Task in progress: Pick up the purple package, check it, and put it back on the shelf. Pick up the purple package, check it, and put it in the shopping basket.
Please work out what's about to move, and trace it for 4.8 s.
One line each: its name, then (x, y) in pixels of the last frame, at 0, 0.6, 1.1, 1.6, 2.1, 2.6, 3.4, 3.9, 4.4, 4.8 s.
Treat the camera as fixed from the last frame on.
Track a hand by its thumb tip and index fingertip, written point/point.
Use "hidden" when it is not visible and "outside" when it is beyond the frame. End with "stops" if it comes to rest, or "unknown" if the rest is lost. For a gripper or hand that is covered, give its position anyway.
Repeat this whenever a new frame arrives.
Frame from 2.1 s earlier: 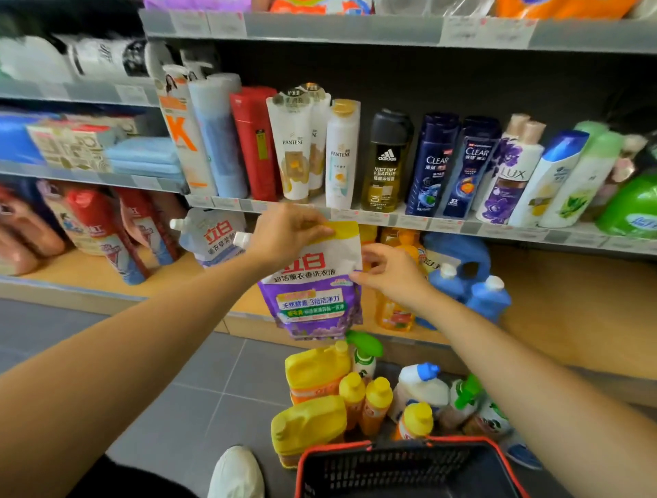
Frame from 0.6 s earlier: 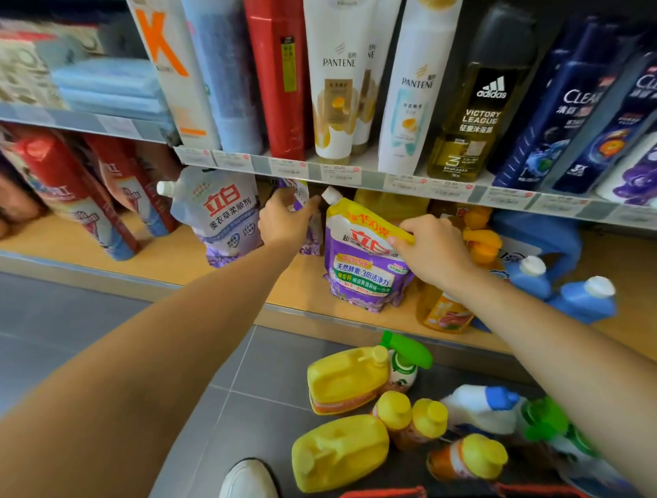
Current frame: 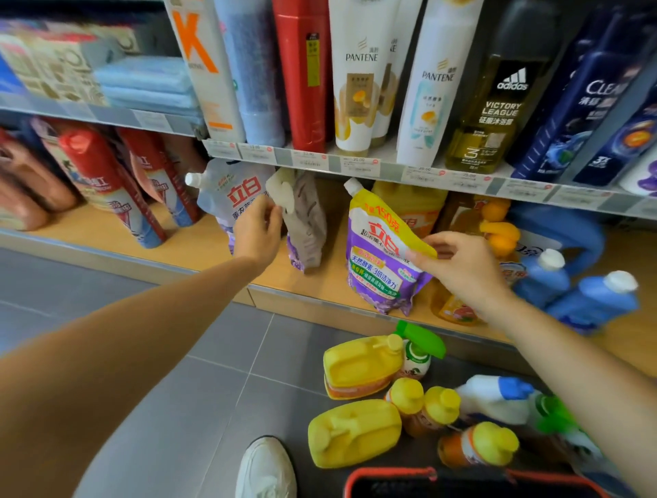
purple detergent pouch with yellow top: (385, 253) (364, 250) (344, 233) (379, 254) (452, 300) stops
purple detergent pouch with yellow top: (301, 220) (298, 225) (295, 260) (411, 371) (574, 419) (643, 401) outside outside outside outside
left hand: (276, 207)/(275, 217) (273, 215)/(279, 229) (282, 226)/(285, 237) (407, 267)/(405, 296) (420, 310)/(407, 292) (582, 301)/(548, 277) outside outside outside outside
right hand: (405, 252)/(416, 246) (385, 256)/(389, 253) (337, 287)/(344, 262) (417, 342)/(409, 365) outside outside outside outside outside outside

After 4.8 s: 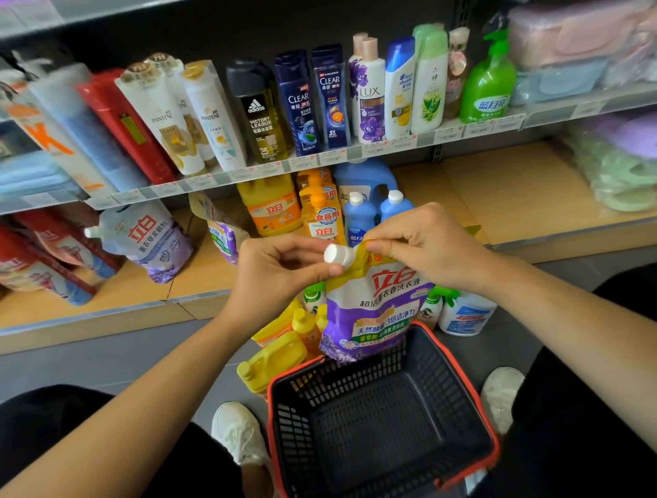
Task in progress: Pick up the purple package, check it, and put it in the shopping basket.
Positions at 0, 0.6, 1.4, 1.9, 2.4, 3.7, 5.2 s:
purple detergent pouch with yellow top: (375, 303) (393, 275) (374, 232) (320, 299) (356, 281) (383, 265) (374, 251)
left hand: (336, 267)/(334, 244) (337, 312)/(329, 311) (299, 232)/(302, 236) (328, 232)/(332, 227) (334, 234)/(340, 228) (354, 313)/(357, 242) (361, 323)/(349, 301)
right hand: (367, 241)/(357, 239) (391, 211)/(380, 201) (449, 194)/(444, 192) (362, 238)/(351, 216) (373, 230)/(364, 218) (396, 195)/(385, 195) (390, 189)/(385, 190)

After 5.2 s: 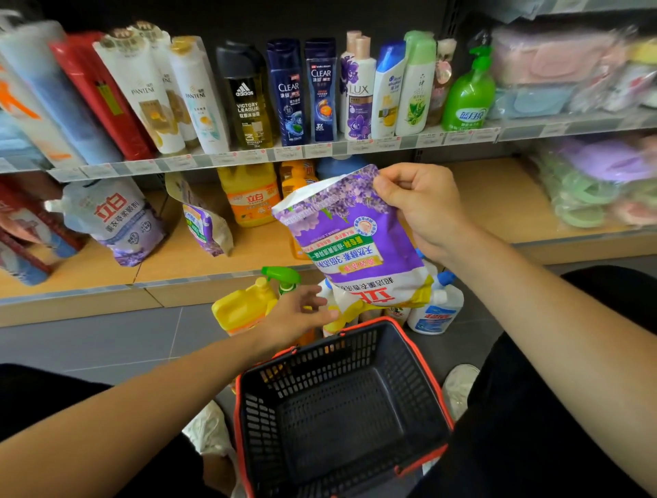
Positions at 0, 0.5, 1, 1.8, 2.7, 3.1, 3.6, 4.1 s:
purple detergent pouch with yellow top: (354, 244) (367, 227) (282, 218) (248, 276) (159, 221) (161, 220) (161, 226) (173, 216)
left hand: (336, 315)/(326, 293) (324, 291)/(317, 304) (231, 195)/(231, 195) (249, 204)/(249, 198) (131, 218)/(133, 219) (136, 207)/(133, 208) (154, 206)/(157, 214) (143, 201)/(140, 215)
right hand: (374, 184)/(369, 185) (422, 157)/(417, 156) (375, 230)/(373, 229) (277, 236)/(308, 252) (189, 190)/(205, 204) (194, 214)/(200, 225) (192, 232)/(209, 207) (203, 228)/(219, 206)

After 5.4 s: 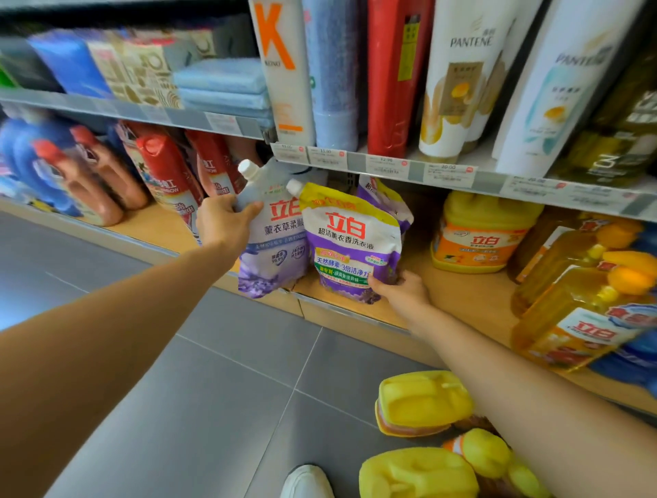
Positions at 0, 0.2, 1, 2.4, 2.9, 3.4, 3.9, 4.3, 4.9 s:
pale lavender fabric softener pouch: (275, 230) (255, 248) outside hidden hidden hidden hidden hidden hidden
left hand: (257, 203)/(242, 219) (246, 210)/(235, 226) (439, 489)/(445, 466) outside unknown
right hand: (368, 277)/(382, 274) (380, 292)/(395, 282) (577, 418)/(559, 409) unknown

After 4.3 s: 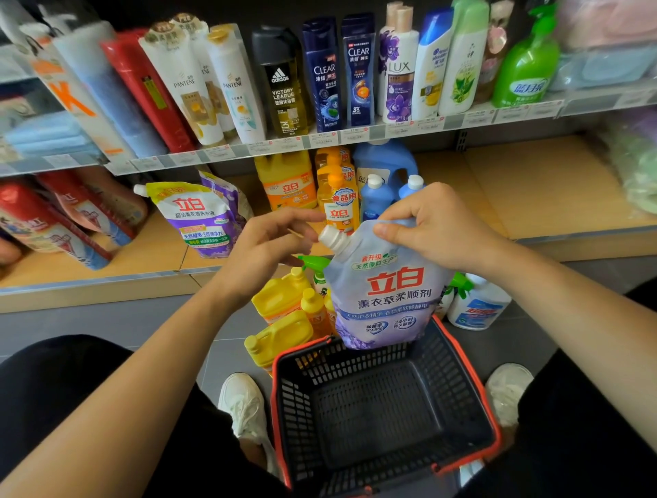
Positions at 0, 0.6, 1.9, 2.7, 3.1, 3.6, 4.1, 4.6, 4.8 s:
pale lavender fabric softener pouch: (388, 285) (387, 284) (384, 287) (382, 287) (382, 286) (399, 243) (378, 268) (372, 391) (375, 414)
left hand: (306, 241)/(323, 217) (306, 227)/(323, 216) (327, 245)/(330, 223) (326, 244)/(332, 220) (330, 236)/(332, 222) (336, 303)/(339, 290) (304, 272)/(299, 278) (310, 386)/(302, 399) (313, 408)/(304, 414)
right hand: (375, 224)/(371, 230) (376, 224)/(371, 227) (371, 226)/(367, 230) (372, 224)/(367, 228) (377, 223)/(371, 222) (436, 166)/(431, 157) (455, 233)/(451, 239) (430, 368)/(429, 372) (431, 388)/(429, 395)

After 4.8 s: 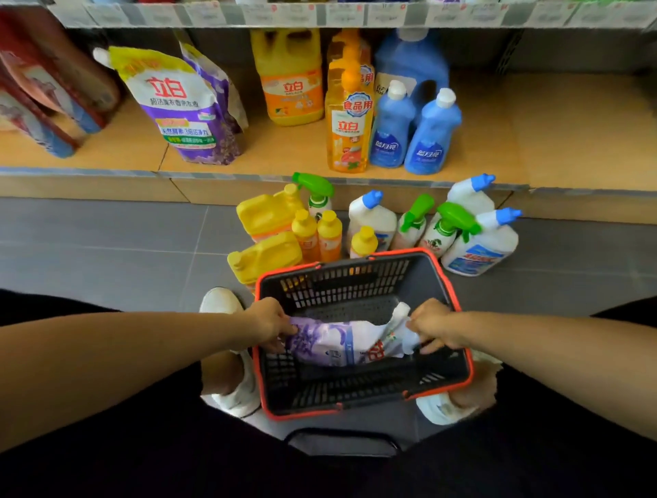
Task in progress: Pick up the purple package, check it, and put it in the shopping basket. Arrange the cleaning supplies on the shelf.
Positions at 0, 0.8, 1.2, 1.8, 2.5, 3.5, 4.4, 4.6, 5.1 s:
pale lavender fabric softener pouch: (351, 340) (358, 328) stops
small orange dish soap bottle: (305, 235) (301, 225) (304, 231) (266, 151) (216, 104) (233, 110) stops
small orange dish soap bottle: (363, 243) (357, 237) (361, 235) (343, 133) (244, 92) (245, 84) (234, 71) stops
large yellow detergent jug: (269, 214) (269, 214) (269, 214) (269, 214) (269, 214) (269, 214) (261, 212) (250, 210) (247, 215)
left hand: (294, 329)/(284, 334) (307, 228)/(299, 211) (302, 228)/(311, 210) (252, 115)/(243, 100) (214, 78)/(215, 60) (246, 135)/(233, 123) (264, 207)/(250, 209) (247, 201)/(236, 209) (240, 221)/(257, 210)
right hand: (414, 324)/(411, 330) (356, 235)/(371, 215) (359, 238)/(368, 231) (345, 101)/(358, 105) (243, 73)/(256, 73) (260, 122)/(268, 107) (319, 194)/(319, 176) (316, 202)/(309, 186) (313, 212)/(309, 200)

